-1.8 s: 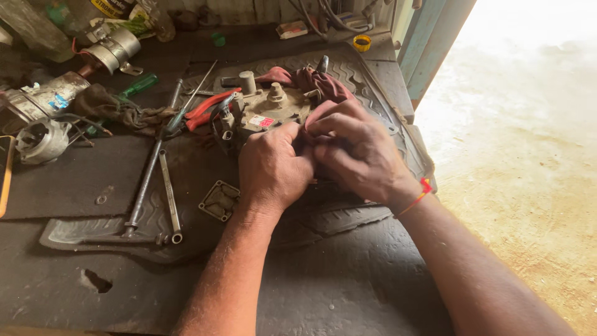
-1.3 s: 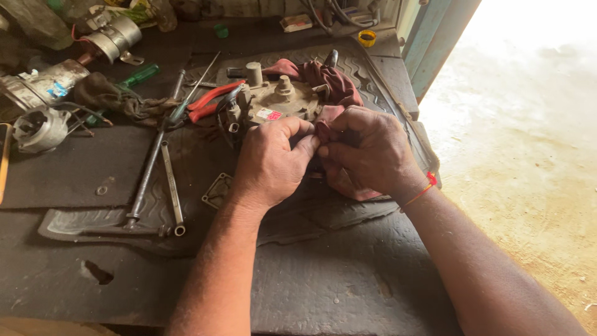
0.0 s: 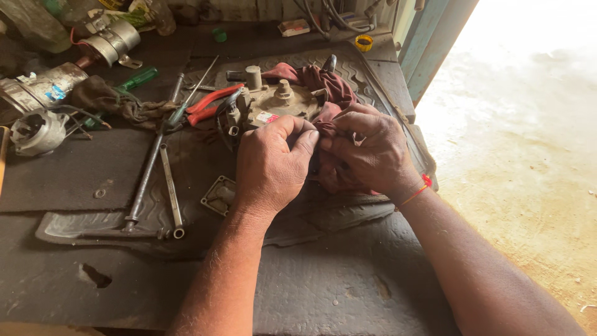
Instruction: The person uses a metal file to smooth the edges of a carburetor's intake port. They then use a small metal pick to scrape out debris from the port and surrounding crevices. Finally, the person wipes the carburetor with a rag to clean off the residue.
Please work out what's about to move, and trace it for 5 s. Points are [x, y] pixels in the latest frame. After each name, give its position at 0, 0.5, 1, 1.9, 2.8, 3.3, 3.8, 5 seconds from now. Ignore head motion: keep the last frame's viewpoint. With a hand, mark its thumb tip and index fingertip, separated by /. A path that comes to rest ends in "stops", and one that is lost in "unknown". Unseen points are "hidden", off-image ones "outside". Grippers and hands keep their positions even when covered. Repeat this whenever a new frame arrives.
left hand: [314, 129]/[312, 134] [324, 134]/[317, 125] [304, 120]/[302, 122] [318, 127]/[314, 127] [319, 126]/[314, 122] [321, 125]/[314, 130] [317, 124]/[323, 126] [318, 123]/[313, 129]
right hand: [326, 144]/[333, 132] [333, 139]/[333, 128] [344, 126]/[347, 122] [324, 144]/[327, 128] [327, 138]/[334, 131] [345, 121]/[338, 114] [332, 136]/[325, 112] [339, 128]/[335, 116]

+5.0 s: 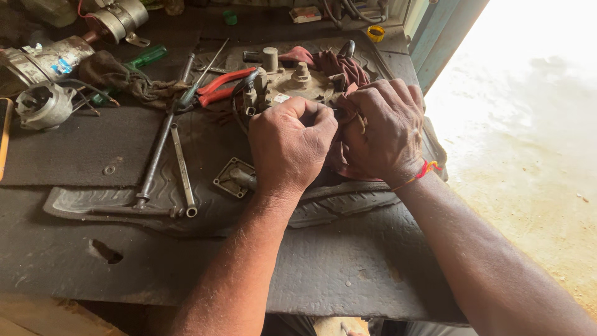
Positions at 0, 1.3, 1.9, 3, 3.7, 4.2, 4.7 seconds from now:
left hand: [331, 108]/[325, 114] [345, 113]/[335, 118] [347, 114]/[337, 119] [344, 115]/[335, 116] [353, 118]/[338, 117] [345, 109]/[334, 118] [339, 104]/[328, 110]

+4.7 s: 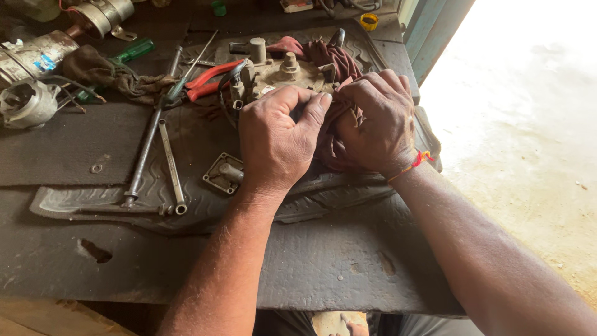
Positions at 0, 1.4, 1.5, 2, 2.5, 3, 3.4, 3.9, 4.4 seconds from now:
dark red cloth rag: [343, 77] [343, 69] [342, 70] [341, 72] [341, 70] [342, 68] [344, 69] [344, 70] [356, 93]
left hand: [329, 95]/[318, 103] [332, 100]/[320, 103] [330, 98]/[319, 104] [326, 89]/[314, 97] [335, 102]/[325, 105] [334, 99]/[324, 103] [333, 94]/[322, 102] [335, 97]/[325, 107] [315, 89]/[323, 99]
right hand: [344, 109]/[342, 96] [339, 115]/[334, 98] [339, 115]/[336, 98] [344, 108]/[342, 96] [338, 112]/[336, 99] [337, 110]/[336, 97] [345, 102]/[344, 94] [340, 112]/[338, 98] [377, 85]/[372, 81]

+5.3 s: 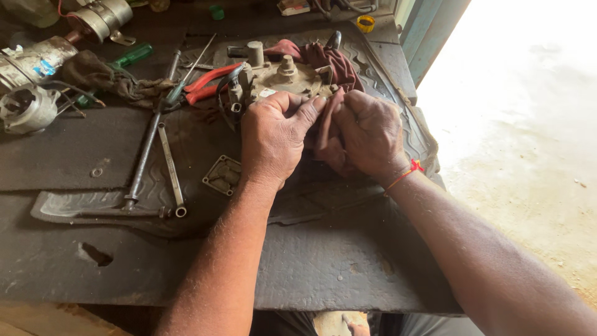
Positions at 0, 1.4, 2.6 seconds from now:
dark red cloth rag: [334, 105] [336, 104] [350, 106]
right hand: [334, 102]/[343, 112] [346, 88]/[346, 102] [376, 75]/[367, 77]

